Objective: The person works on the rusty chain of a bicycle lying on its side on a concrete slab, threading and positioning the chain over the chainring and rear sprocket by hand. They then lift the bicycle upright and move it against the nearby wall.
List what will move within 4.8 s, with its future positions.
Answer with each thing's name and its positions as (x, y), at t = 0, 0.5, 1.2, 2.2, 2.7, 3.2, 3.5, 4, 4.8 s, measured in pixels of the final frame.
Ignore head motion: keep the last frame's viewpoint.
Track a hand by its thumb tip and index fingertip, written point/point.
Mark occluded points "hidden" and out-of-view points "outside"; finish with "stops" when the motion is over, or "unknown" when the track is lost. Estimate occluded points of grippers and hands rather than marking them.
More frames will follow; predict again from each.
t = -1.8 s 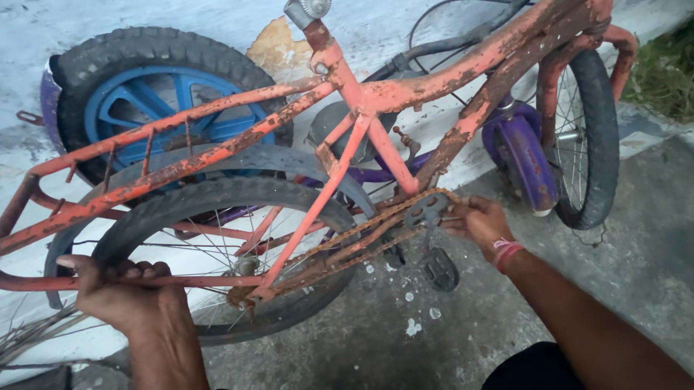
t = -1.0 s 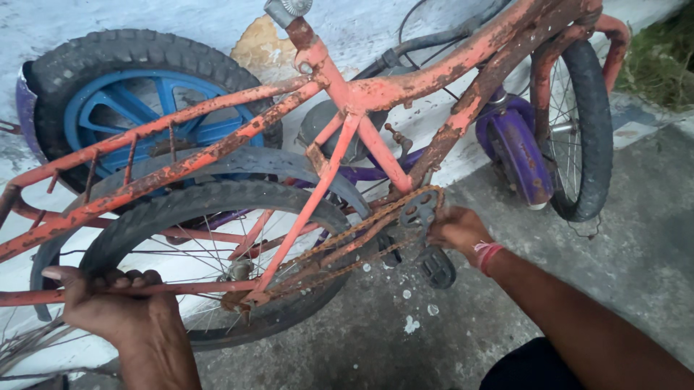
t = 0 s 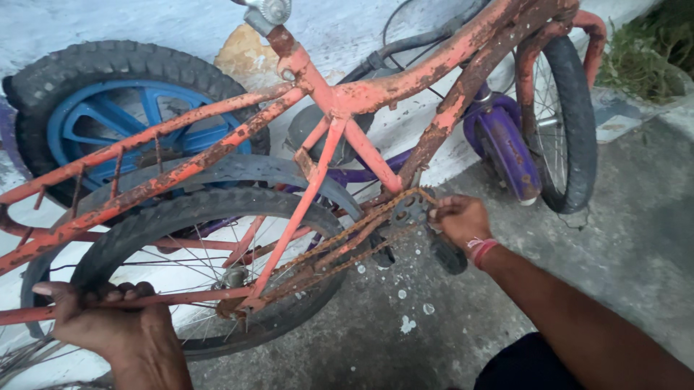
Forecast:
rusty orange bicycle: (339, 119) (324, 120) (287, 128) (240, 132) (241, 139) stops
rusty bicycle chain: (349, 230) (336, 240) (296, 258) (245, 239) (252, 238) (242, 245) (247, 248) (232, 254) (222, 257)
left hand: (39, 286)/(91, 307) outside/(10, 345) outside outside (150, 323)/(143, 308) (268, 275)/(272, 260) (277, 277)/(272, 272) (266, 266)/(270, 272) (253, 266)/(261, 270)
right hand: (430, 214)/(433, 209) (427, 229)/(424, 221) (396, 244)/(397, 238) (321, 220)/(322, 214) (328, 222)/(329, 215) (329, 226)/(331, 213) (334, 229)/(336, 217) (274, 268)/(270, 260) (265, 278)/(250, 276)

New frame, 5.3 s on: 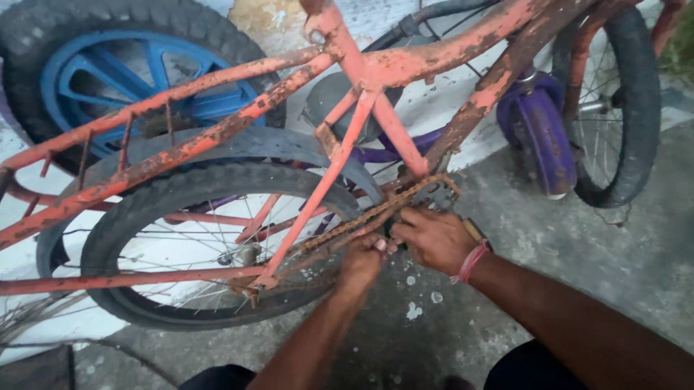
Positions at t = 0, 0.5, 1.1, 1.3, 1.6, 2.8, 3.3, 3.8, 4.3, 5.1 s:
left hand: (390, 233)/(400, 240) (399, 236)/(409, 241) (399, 237)/(403, 253) (398, 241)/(399, 252) (392, 240)/(393, 255) (405, 241)/(416, 247) (400, 235)/(412, 244) (400, 245)/(406, 241) (415, 232)/(419, 235) (429, 227)/(434, 240)
right hand: (409, 241)/(398, 234) (413, 239)/(406, 235) (413, 247)/(405, 247) (413, 247)/(402, 244) (409, 248)/(400, 244) (476, 196)/(474, 188) (408, 250)/(405, 257) (423, 228)/(419, 235) (442, 234)/(440, 222) (446, 238)/(432, 229)

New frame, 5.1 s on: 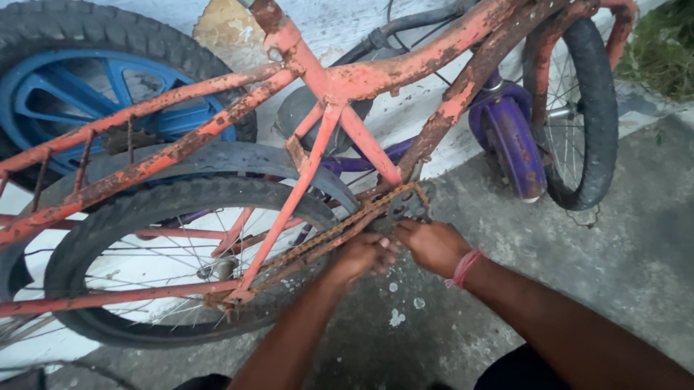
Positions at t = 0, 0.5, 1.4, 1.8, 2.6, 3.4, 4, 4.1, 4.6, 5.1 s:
left hand: (395, 235)/(401, 247) (416, 246)/(416, 254) (407, 237)/(404, 236) (414, 234)/(412, 231) (404, 254)/(406, 228) (409, 222)/(414, 223) (409, 221)/(415, 218) (409, 221)/(415, 218) (412, 220)/(412, 218) (410, 219)/(417, 216)
right hand: (413, 245)/(399, 236) (416, 246)/(410, 245) (448, 199)/(450, 191) (442, 212)/(441, 200) (445, 205)/(448, 199) (442, 206)/(447, 200) (443, 204)/(442, 194) (446, 201)/(443, 194) stops

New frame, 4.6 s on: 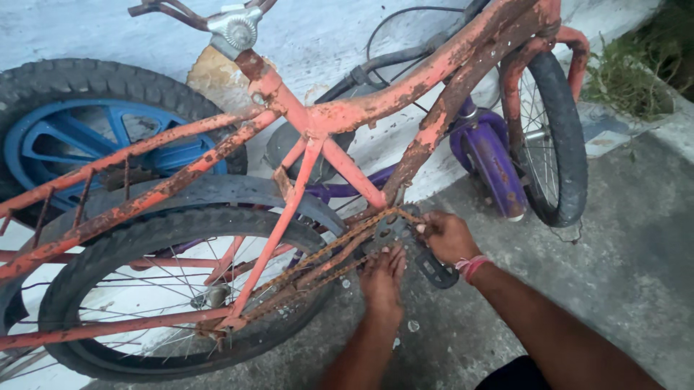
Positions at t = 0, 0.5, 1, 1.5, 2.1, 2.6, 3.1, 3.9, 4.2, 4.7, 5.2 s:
left hand: (386, 241)/(387, 239) (385, 240)/(393, 237) (381, 242)/(389, 238) (382, 240)/(389, 234) (383, 244)/(391, 236) (382, 241)/(389, 236) (385, 239)/(392, 235) (387, 241)/(392, 238) (402, 271)/(399, 265) (142, 277)/(116, 267) (25, 240)/(50, 219)
right hand: (417, 224)/(420, 221) (416, 223)/(420, 219) (411, 224)/(410, 219) (413, 222)/(412, 217) (415, 225)/(414, 219) (414, 226)/(414, 219) (416, 228)/(418, 224) (415, 226)/(422, 229) (415, 224)/(426, 226) (415, 227)/(421, 224) (408, 234)/(411, 232)

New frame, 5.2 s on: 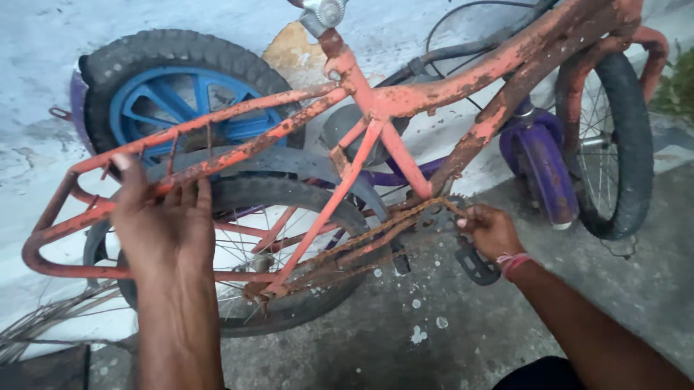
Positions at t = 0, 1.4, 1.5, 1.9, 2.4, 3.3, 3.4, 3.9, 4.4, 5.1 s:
rusty bicycle chain: (372, 234) (369, 232) (367, 232) (368, 227) (443, 198) (450, 194) stops
left hand: (131, 165)/(147, 153) (158, 172)/(161, 168) (159, 168)/(161, 166) (205, 197)/(183, 186) (426, 198)/(428, 191) (439, 193)/(437, 189) (436, 195)/(439, 189) (437, 190)/(438, 188) (444, 191)/(442, 186) (445, 193)/(444, 186)
right hand: (455, 219)/(458, 217) (451, 216)/(460, 213) (453, 218)/(459, 216) (459, 210)/(458, 194) (463, 215)/(465, 197) (467, 203)/(466, 187) (469, 204)/(463, 188) (463, 207)/(461, 193) (456, 214)/(456, 214) (457, 217)/(461, 214)

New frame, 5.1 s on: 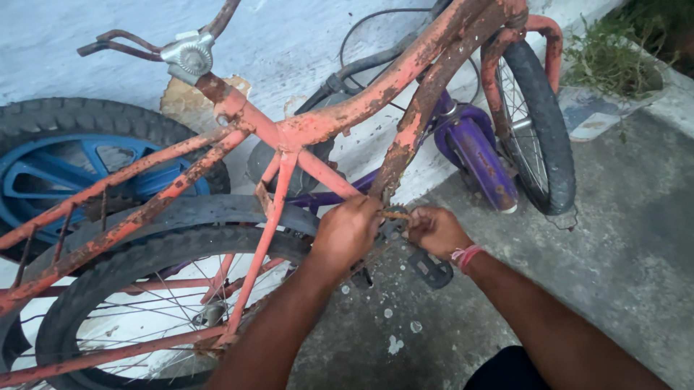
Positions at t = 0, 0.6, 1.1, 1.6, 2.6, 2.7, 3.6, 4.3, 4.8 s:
rusty bicycle chain: (393, 214) (390, 217) (397, 221) (386, 227) (310, 269) (310, 269) (297, 282) (305, 277) (300, 275)
left hand: (379, 217)/(377, 209) (368, 217)/(369, 206) (376, 232)/(387, 210) (373, 230)/(372, 220) (257, 229)/(243, 202) (152, 234)/(98, 208) (128, 237)/(97, 242) (129, 230)/(102, 232) (118, 237)/(95, 242)
right hand: (401, 233)/(404, 230) (401, 232)/(403, 226) (416, 271)/(417, 263) (418, 268)/(417, 256) (404, 265)/(415, 259) (403, 266)/(415, 260) (408, 262)/(417, 258) (421, 250)/(428, 244) (426, 246)/(435, 237)

